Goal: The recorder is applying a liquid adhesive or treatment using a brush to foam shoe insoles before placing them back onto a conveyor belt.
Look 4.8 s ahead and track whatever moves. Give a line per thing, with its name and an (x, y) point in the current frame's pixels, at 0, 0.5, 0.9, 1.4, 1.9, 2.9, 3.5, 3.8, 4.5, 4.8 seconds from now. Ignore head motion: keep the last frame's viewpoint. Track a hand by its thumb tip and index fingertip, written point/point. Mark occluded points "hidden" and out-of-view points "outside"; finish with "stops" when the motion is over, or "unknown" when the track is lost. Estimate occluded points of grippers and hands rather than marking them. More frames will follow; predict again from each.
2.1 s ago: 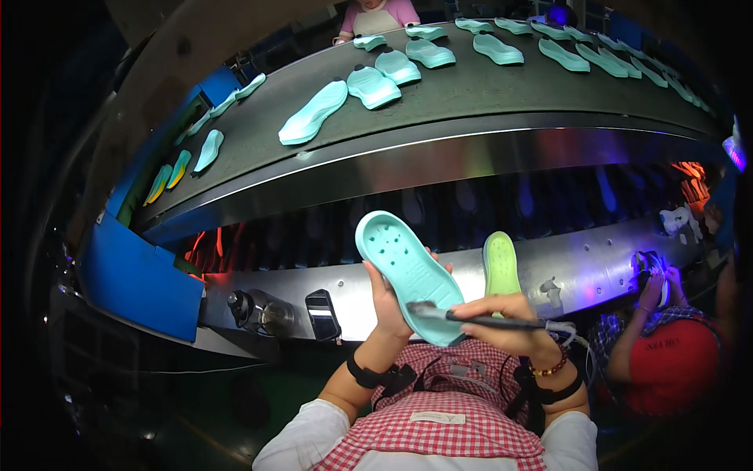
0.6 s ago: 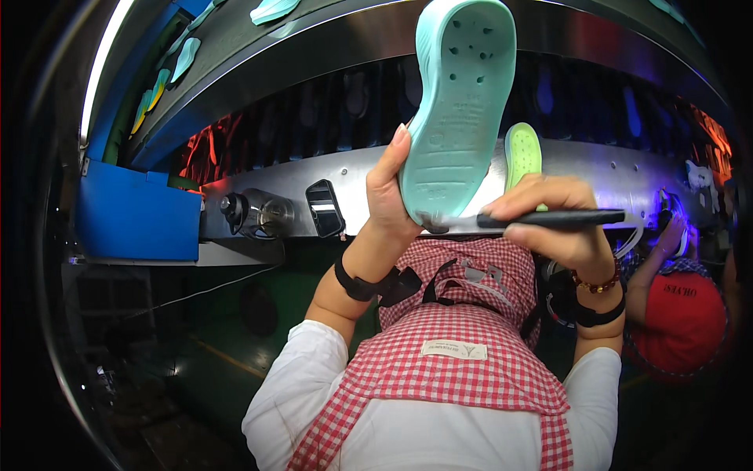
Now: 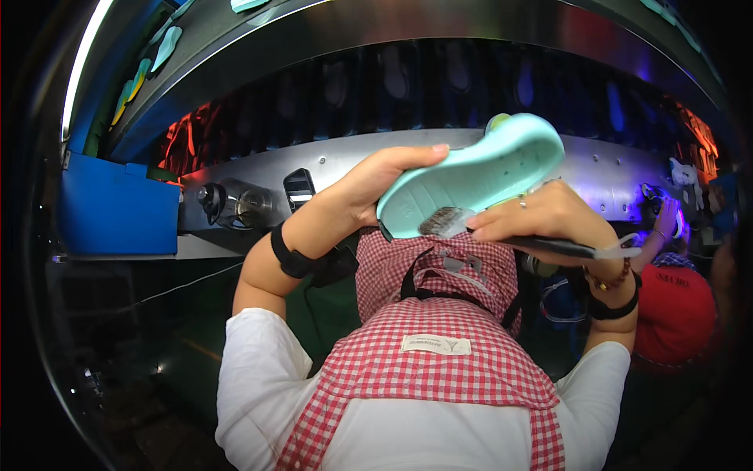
black-handled glue brush: (512, 238) (527, 229) (507, 189) (520, 190) (544, 169) (575, 186) (553, 174) (551, 176) (547, 177) (545, 183)
turquoise foam insole: (471, 179) (453, 196) (469, 179) (458, 156) (220, 7) (188, 29) stops
turquoise foam insole: (249, 4) (249, 4) (249, 4) (249, 4) (249, 4) outside outside outside (402, 204) (398, 207)
left hand: (441, 148)/(467, 164) (435, 165)/(459, 174) (435, 156)/(467, 172) (411, 151)/(443, 150) (176, 7)/(189, 13) outside outside outside (399, 208)/(416, 202) (395, 213)/(413, 206)
right hand: (499, 242)/(477, 239) (520, 240)/(497, 228) (502, 199)/(490, 184) (495, 193)/(489, 174) (556, 172)/(546, 156) (580, 189)/(575, 178) (549, 175)/(545, 160) (542, 177)/(540, 161) (541, 179)/(542, 166) (541, 184)/(541, 172)

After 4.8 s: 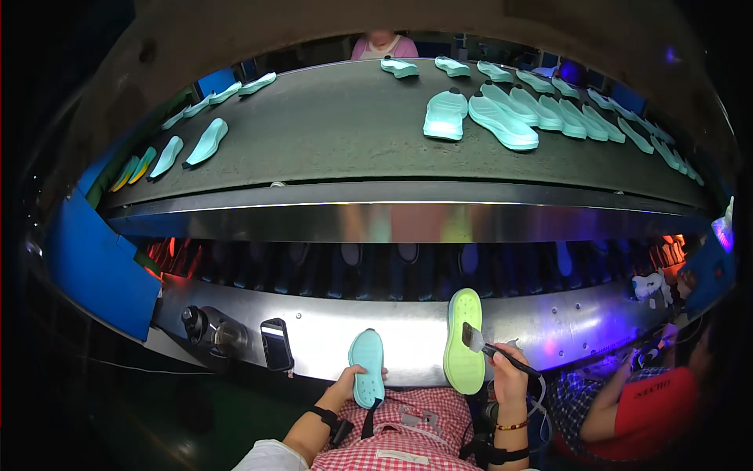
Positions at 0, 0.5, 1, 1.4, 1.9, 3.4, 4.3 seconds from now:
black-handled glue brush: (500, 354) (494, 357) (468, 365) (460, 348) (437, 364) (460, 375) (468, 350)
turquoise foam insole: (367, 367) (375, 358) (418, 356) (419, 364) (410, 342) (373, 343) (387, 343)
left hand: (364, 373)/(381, 366) (369, 364)/(391, 351) (379, 325)/(428, 324) (375, 325)/(434, 327) (369, 315)/(414, 309) (318, 319)/(383, 303) (344, 321)/(388, 297)
right hand: (496, 356)/(497, 345) (492, 359)/(492, 347) (463, 371)/(458, 358) (460, 351)/(453, 338) (425, 367)/(421, 353) (457, 385)/(449, 372) (473, 357)/(466, 341)

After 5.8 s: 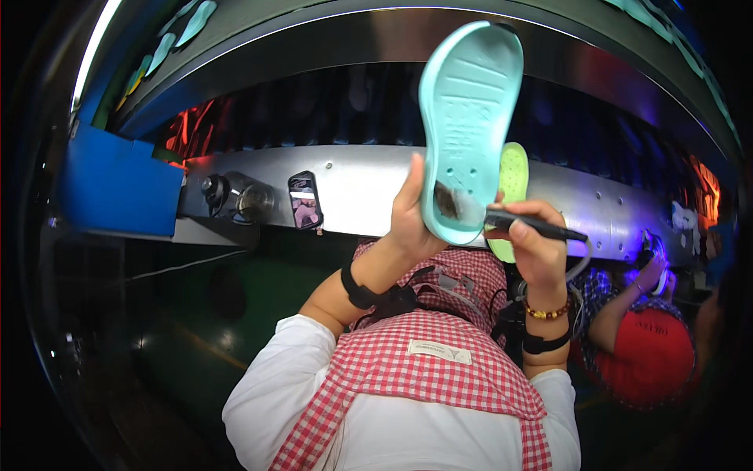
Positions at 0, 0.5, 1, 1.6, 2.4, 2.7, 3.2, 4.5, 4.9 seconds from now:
black-handled glue brush: (508, 220) (510, 270) (507, 292) (503, 307) (487, 248) (483, 287) (481, 269) (507, 293) (511, 256)
turquoise foam insole: (468, 132) (488, 189) (458, 220) (428, 186) (428, 196) (409, 173) (436, 148) (459, 227) (442, 210)
left hand: (406, 146)/(481, 139) (455, 173)/(479, 183) (440, 194)/(456, 205) (354, 122)/(409, 154) (353, 155)/(441, 151) (328, 148)/(422, 127) (374, 161)/(435, 138) (445, 197)/(467, 201) (419, 189)/(444, 189)
right hand: (515, 226)/(505, 204) (490, 280)/(482, 262) (497, 290)/(481, 283) (494, 314)/(490, 300) (473, 257)/(476, 240) (479, 290)/(475, 277) (474, 269)/(469, 250) (503, 293)/(478, 290) (512, 264)/(495, 247)

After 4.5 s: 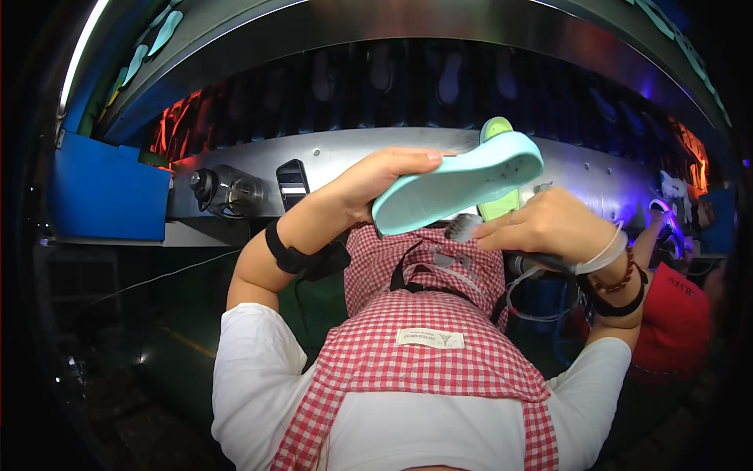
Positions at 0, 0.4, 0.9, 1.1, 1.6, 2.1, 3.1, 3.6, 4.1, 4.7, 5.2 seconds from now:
black-handled glue brush: (512, 245) (510, 210) (528, 141) (520, 178) (540, 178) (531, 181) (490, 149) (499, 162) (501, 221) (502, 193) (495, 215)
turquoise foam insole: (456, 184) (437, 170) (446, 149) (429, 142) (186, 12) stops
turquoise foam insole: hidden hidden outside outside outside outside (450, 187) (438, 180) (410, 149) (389, 118) (482, 134)
left hand: (440, 155)/(461, 161) (413, 150)/(437, 153) (418, 138)/(449, 140) (409, 135)/(438, 128) outside outside (404, 151)/(462, 154) (387, 143)/(451, 146) (343, 126)/(428, 113) (299, 109)/(393, 76) (424, 131)/(460, 143)
right hand: (508, 246)/(483, 245) (513, 219)/(494, 202) (517, 139)/(512, 121) (496, 178)/(490, 155) (548, 182)/(541, 167) (524, 189)/(523, 170) (475, 152)/(471, 139) (478, 174)/(473, 162) (479, 220)/(471, 205) (499, 204)/(489, 181) (487, 227)/(477, 207)

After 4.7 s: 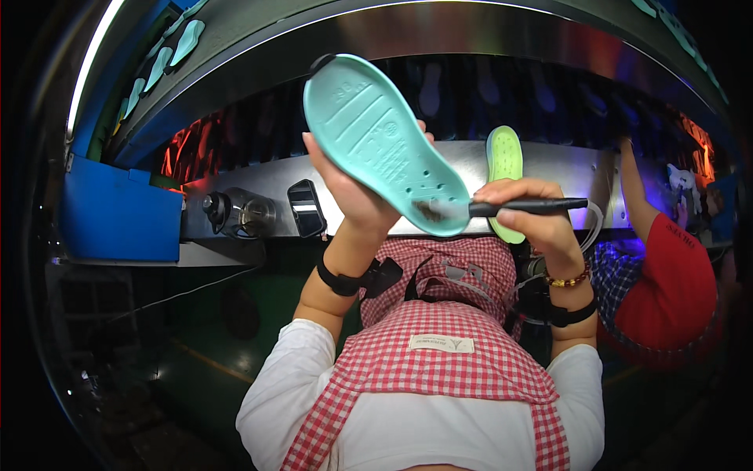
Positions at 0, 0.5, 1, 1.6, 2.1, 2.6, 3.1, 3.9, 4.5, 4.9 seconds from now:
black-handled glue brush: (501, 208) (495, 231) (523, 231) (534, 245) (493, 258) (504, 231) (502, 204) (515, 184) (525, 222) (539, 225)
turquoise foam insole: (386, 144) (480, 152) (469, 206) (417, 165) (410, 177) (414, 146) (450, 109) (457, 94) (486, 184) (461, 188)
left hand: (301, 139)/(389, 100) (422, 152)/(459, 161) (440, 178)/(463, 194) (357, 122)/(418, 125) (348, 144)/(422, 130) (344, 125)/(419, 101) (396, 125)/(451, 108) (391, 107)/(446, 95) (458, 160)/(480, 169) (439, 165)/(455, 173)
right hand: (499, 220)/(488, 198) (487, 243)/(476, 224) (518, 255)/(503, 241) (525, 260)/(523, 242) (476, 261)/(466, 246) (493, 239)/(483, 224) (495, 207)/(486, 190) (499, 202)/(491, 181) (517, 241)/(499, 232) (529, 229)/(515, 217)

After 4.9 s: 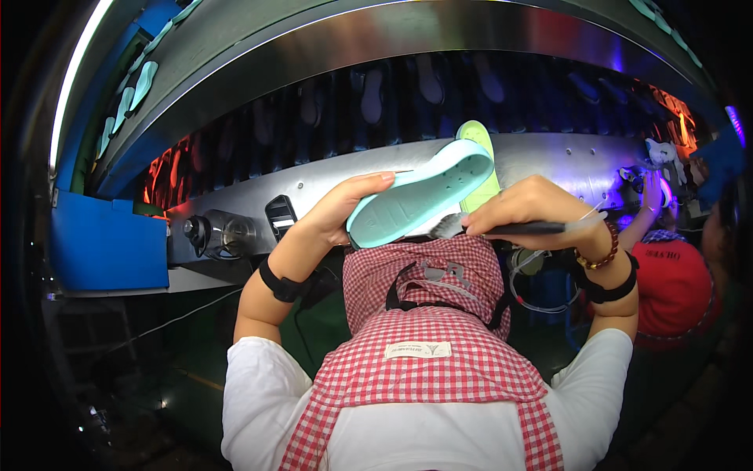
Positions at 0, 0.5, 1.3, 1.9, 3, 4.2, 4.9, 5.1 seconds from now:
black-handled glue brush: (500, 227) (475, 181) (519, 182) (541, 191) (522, 201) (490, 201) (432, 208) (465, 220)
turquoise foam insole: (421, 195) (430, 174) (166, 51) stops
turquoise foam insole: hidden hidden outside outside outside (443, 199) (407, 187) (394, 193)
left hand: (393, 177)/(414, 181) (386, 164)/(422, 168) (175, 46)/(205, 31) outside outside (396, 168)/(448, 166) (362, 171)/(405, 158) (346, 172)/(401, 160)
right hand: (491, 232)/(474, 222) (468, 186)/(456, 175) (528, 185)/(519, 169) (545, 192)/(541, 182) (519, 203)/(517, 191) (482, 205)/(475, 193) (425, 215)/(420, 203) (446, 233)/(439, 223)

